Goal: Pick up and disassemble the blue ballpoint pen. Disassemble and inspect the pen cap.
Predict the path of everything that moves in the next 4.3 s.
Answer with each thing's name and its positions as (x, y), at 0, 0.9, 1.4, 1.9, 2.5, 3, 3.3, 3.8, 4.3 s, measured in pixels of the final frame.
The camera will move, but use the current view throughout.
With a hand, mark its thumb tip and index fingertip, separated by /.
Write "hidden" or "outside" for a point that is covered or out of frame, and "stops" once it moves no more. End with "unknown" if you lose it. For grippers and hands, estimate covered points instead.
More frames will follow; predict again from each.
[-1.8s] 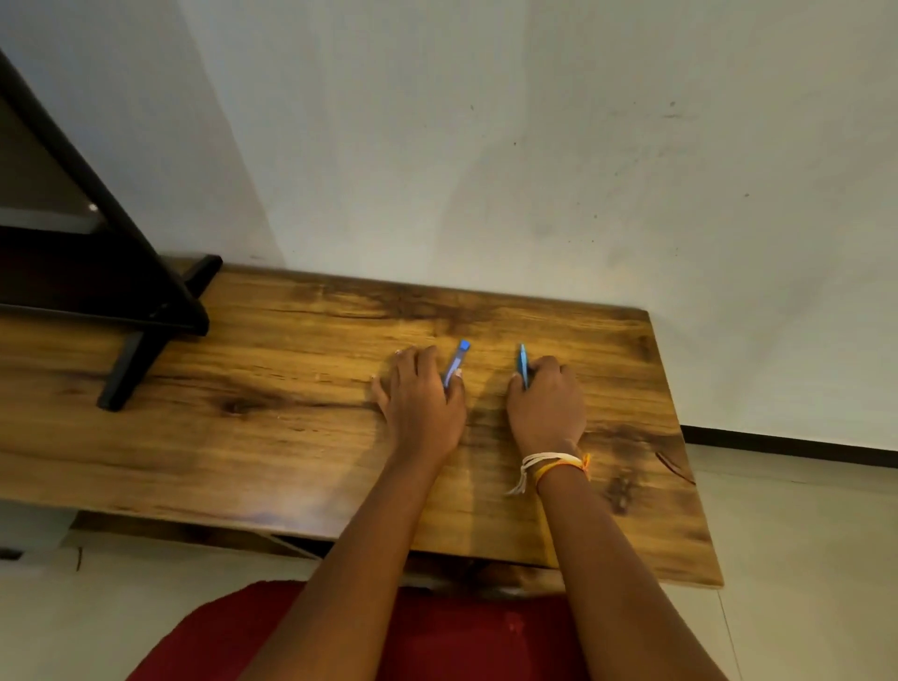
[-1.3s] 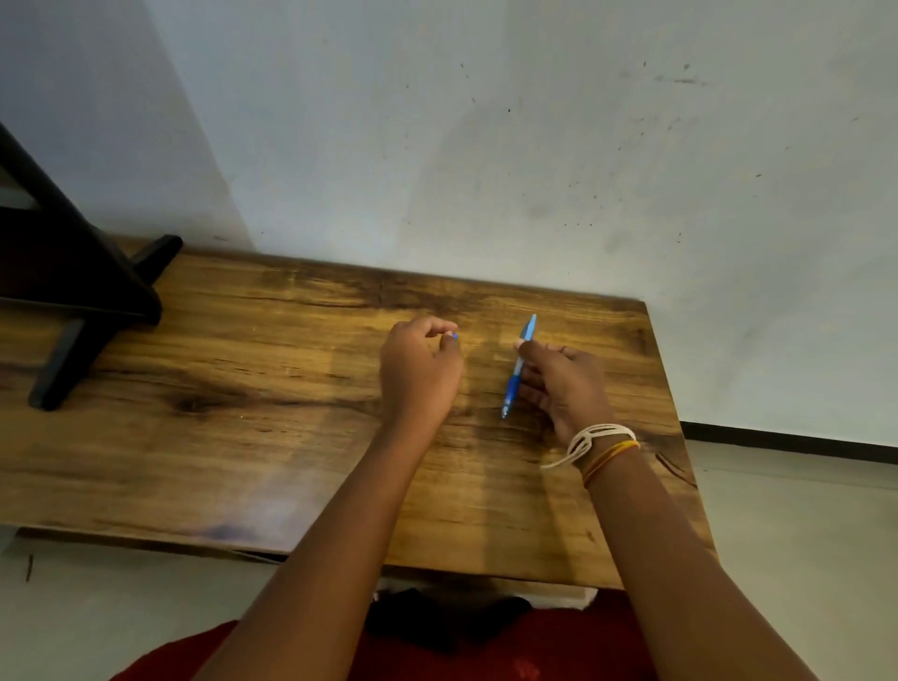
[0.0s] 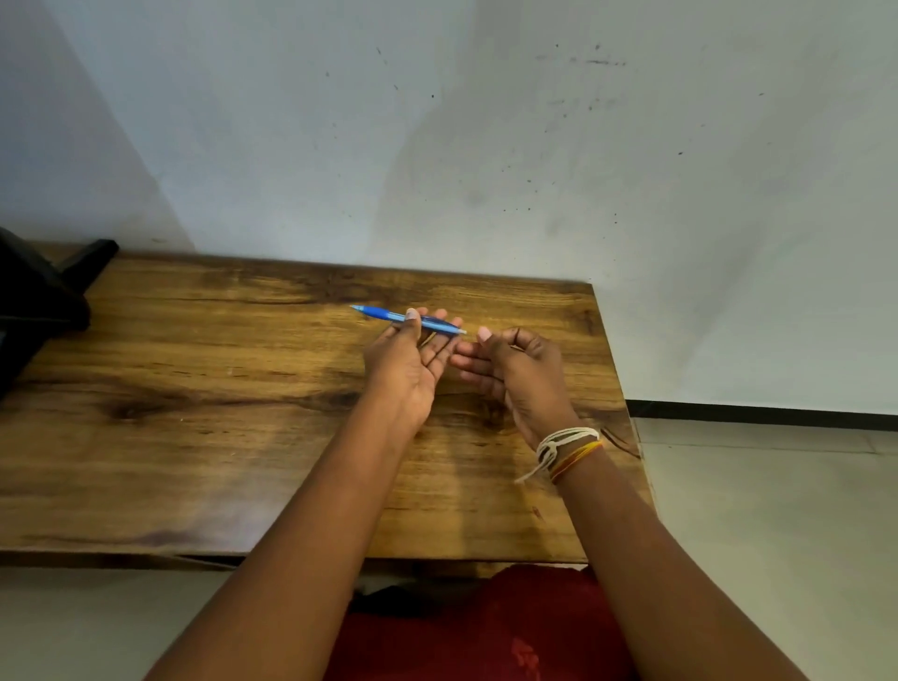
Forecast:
blue pen (mechanical pencil) body: (408, 319) (412, 317) (416, 318) (425, 322) (448, 324) (468, 330) (475, 338) (490, 340) (468, 333)
translucent purple tube case: (396, 355) (396, 355) (396, 355) (396, 355) (396, 355) (396, 355) (396, 355) (409, 352) (422, 348)
small square blue cap: (406, 329) (406, 329) (406, 329) (406, 329) (406, 329) (406, 329) (406, 329) (409, 330) (435, 337)
tiny white eraser plug: (463, 331) (469, 333) hidden hidden (565, 356) (568, 367) stops
left hand: (417, 312)/(432, 310) (424, 311)/(437, 309) (426, 316)/(439, 308) (434, 319)/(449, 311) (459, 322)/(471, 317) (480, 331)/(481, 325) (481, 336)/(481, 332) (414, 332)/(414, 321) (418, 356)/(411, 355)
right hand: (482, 330)/(479, 337) (524, 348)/(528, 341) (472, 342)/(472, 334) (479, 341)/(478, 339) (567, 349)/(570, 348) (580, 370)/(578, 362) (503, 362)/(506, 338) (499, 359)/(509, 356) (471, 348)/(472, 345)

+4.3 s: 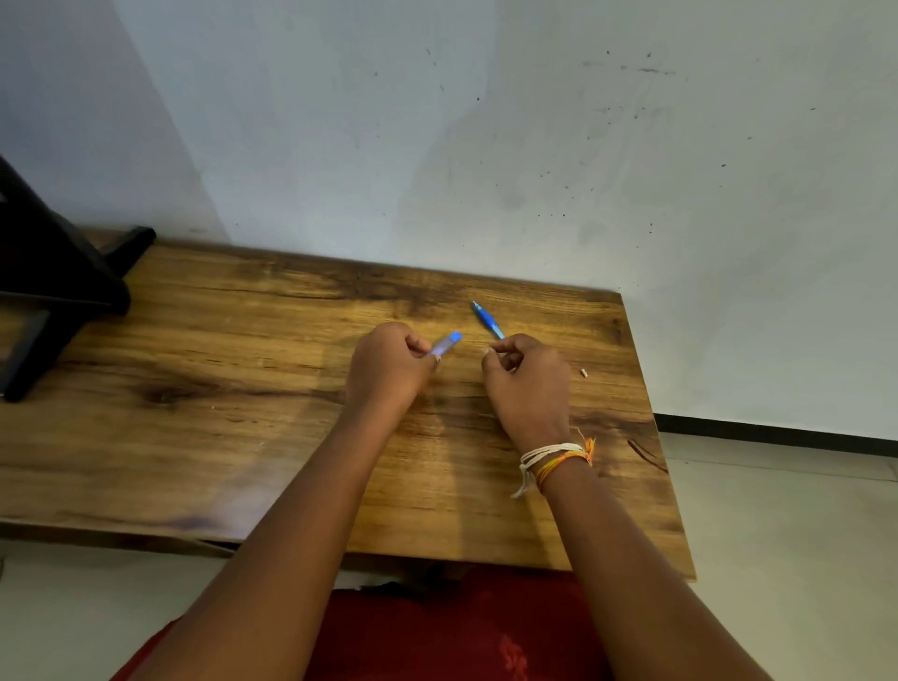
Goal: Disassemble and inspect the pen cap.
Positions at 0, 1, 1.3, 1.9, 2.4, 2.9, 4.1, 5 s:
translucent purple tube case: (442, 347) (406, 338) (403, 340) (410, 333) (397, 326) (372, 338) (370, 322) (369, 312)
small square blue cap: (455, 337) hidden hidden hidden (445, 342) (440, 354) hidden hidden
left hand: (438, 354)/(431, 353) (410, 329)/(420, 334) (406, 330)/(415, 334) (413, 325)/(423, 329) (400, 317)/(412, 323) (376, 330)/(374, 329) (376, 316)/(374, 301) (364, 304)/(364, 298)
right hand: (492, 349)/(492, 346) (435, 350)/(436, 343) (432, 349)/(435, 344) (441, 343)/(443, 337) (444, 341)/(449, 337) (449, 342)/(443, 349) (401, 358)/(381, 351) (403, 364)/(396, 347)

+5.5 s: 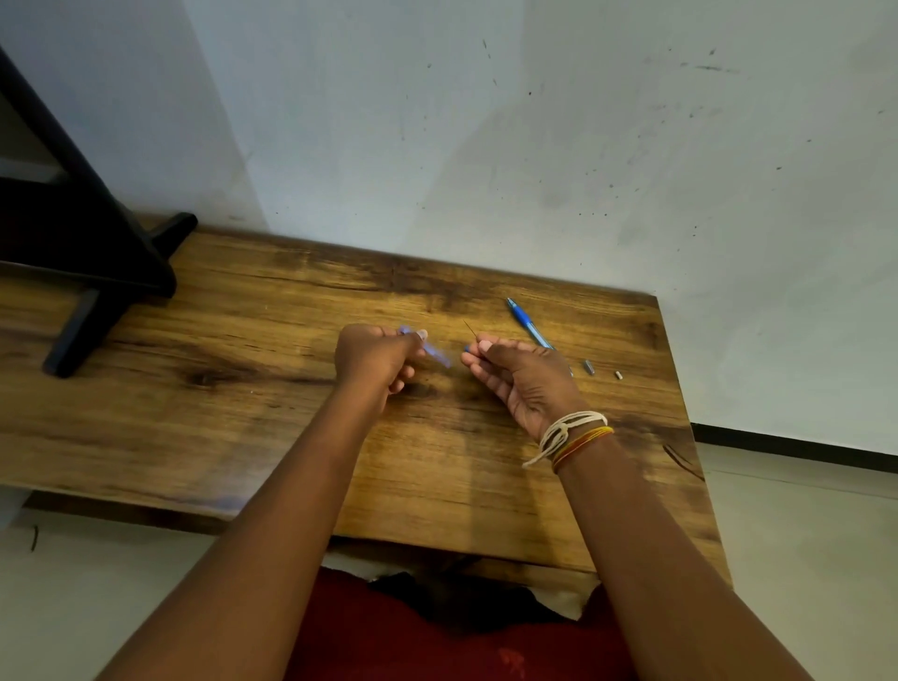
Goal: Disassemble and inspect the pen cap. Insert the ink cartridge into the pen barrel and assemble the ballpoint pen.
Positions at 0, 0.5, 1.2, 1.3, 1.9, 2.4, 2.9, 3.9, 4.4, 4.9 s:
blue pen (mechanical pencil) body: (533, 330) (533, 330) (533, 330) (533, 330) (542, 330) (551, 325) (523, 299) (454, 305) stops
thin dark refill lead: (471, 331) hidden hidden hidden hidden hidden (572, 330) (497, 314) (498, 317) hidden
left hand: (423, 331)/(418, 343) (427, 335)/(420, 354) (540, 354)/(545, 361) (549, 355)/(553, 364) (572, 339)/(555, 356) (568, 332)/(565, 348) (533, 298)/(537, 313) (478, 298)/(493, 306) stops
right hand: (478, 345)/(474, 341) (492, 340)/(486, 341) (618, 352)/(610, 367) (616, 358)/(611, 376) (633, 371)/(634, 385) (615, 368)/(615, 378) (580, 337)/(574, 338) (511, 322)/(507, 317) (507, 324)/(508, 323) (505, 324)/(505, 327)

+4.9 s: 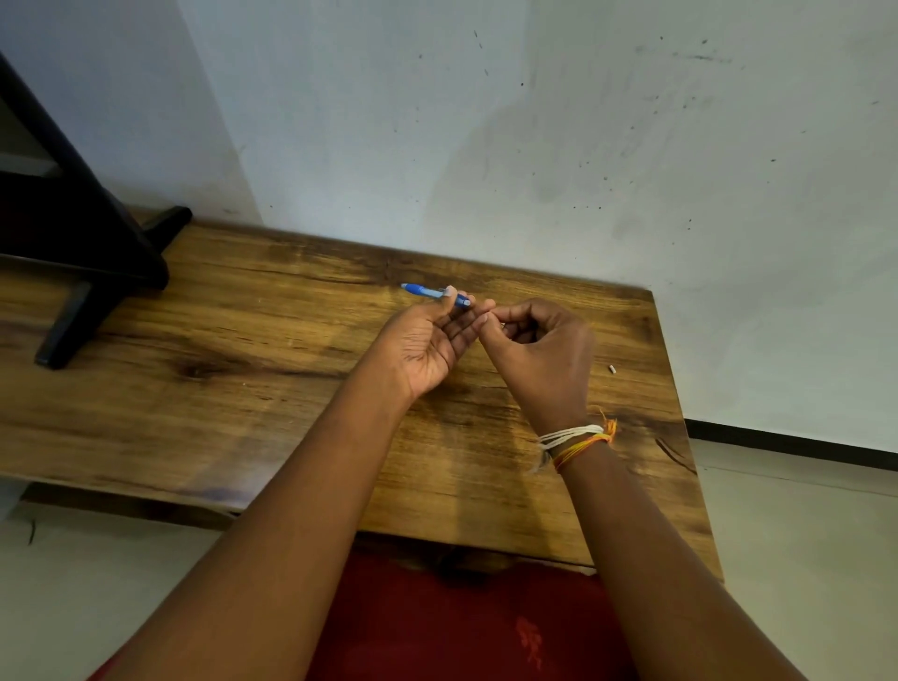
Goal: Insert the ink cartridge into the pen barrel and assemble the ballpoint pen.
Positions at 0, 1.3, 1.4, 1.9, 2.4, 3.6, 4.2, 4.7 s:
blue pen (mechanical pencil) body: (436, 293) (497, 304) (510, 306) (513, 304) (496, 310) (484, 306) (475, 307) (472, 301)
small light-blue pen end cap: (584, 360) (584, 360) (584, 360) (584, 360) hidden hidden hidden (529, 316)
tiny white eraser plug: (612, 369) (612, 369) (612, 369) (584, 344) (551, 313) (542, 324) (528, 312) (519, 313)
left hand: (460, 292)/(474, 299) (513, 295)/(525, 307) (527, 299)/(538, 311) (536, 300)/(546, 310) (531, 303)/(538, 311) (525, 310)/(521, 310) (512, 301)/(518, 311) (504, 298)/(509, 308)
right hand: (489, 316)/(489, 319) (619, 340)/(616, 332) (623, 357)/(627, 350) (590, 329)/(589, 329) (555, 314)/(555, 305) (544, 332)/(550, 311) (572, 351)/(573, 351) (533, 317)/(532, 304)

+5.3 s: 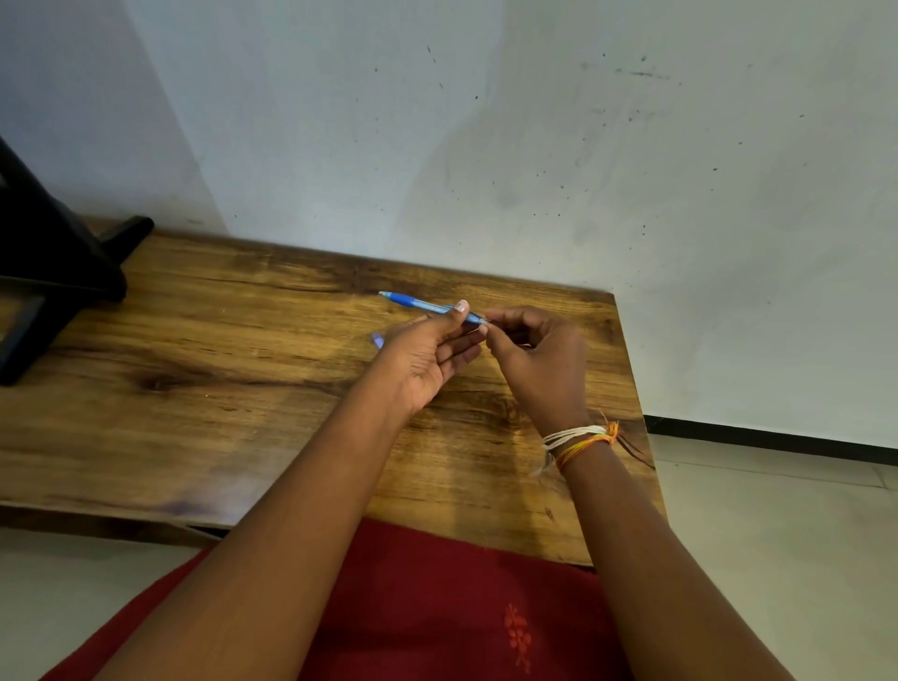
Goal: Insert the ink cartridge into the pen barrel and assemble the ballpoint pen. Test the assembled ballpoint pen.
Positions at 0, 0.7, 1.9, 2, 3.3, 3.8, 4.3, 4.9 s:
blue pen (mechanical pencil) body: (432, 307) (440, 301) (556, 327) (558, 324) (541, 323) stops
small light-blue pen end cap: (481, 320) (494, 313) (606, 295) (598, 286) (555, 276) (559, 276) stops
left hand: (471, 309)/(474, 316) (477, 301)/(482, 313) (451, 330)/(469, 348) (452, 334)/(469, 354) (454, 338)/(472, 359) stops
right hand: (486, 324)/(486, 310) (474, 326)/(487, 301) (630, 275)/(575, 305) (613, 265)/(566, 306) (558, 257)/(530, 309) (559, 262)/(535, 311) (560, 265)/(534, 312) (566, 265)/(537, 310)

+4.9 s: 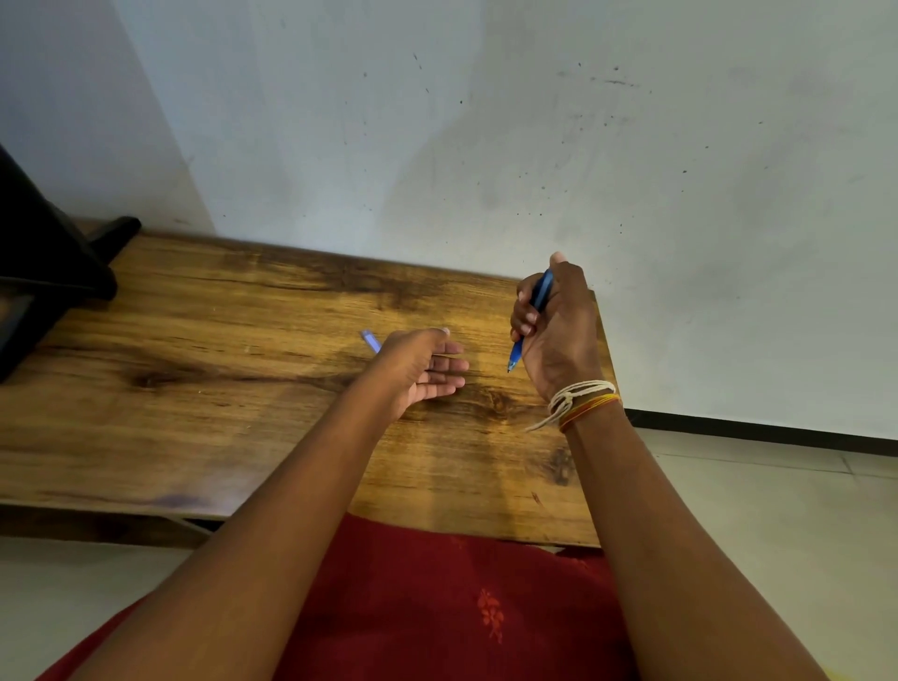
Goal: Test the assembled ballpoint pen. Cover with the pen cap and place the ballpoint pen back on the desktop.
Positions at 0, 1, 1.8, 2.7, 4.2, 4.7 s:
blue pen (mechanical pencil) body: (530, 319) (533, 320) (530, 320) (540, 329) (525, 338) (484, 357)
small light-blue pen end cap: (550, 272) (554, 273) (551, 273) (590, 301) (562, 314) (505, 315)
left hand: (447, 336)/(459, 356) (451, 339)/(465, 358) (448, 339)/(462, 357) (451, 338)/(479, 356) (408, 346)/(421, 356) (363, 331)/(362, 354)
right hand: (551, 260)/(524, 303) (555, 261)/(527, 302) (553, 260)/(526, 303) (595, 292)/(566, 311) (536, 322)/(539, 315) (484, 325)/(492, 334)

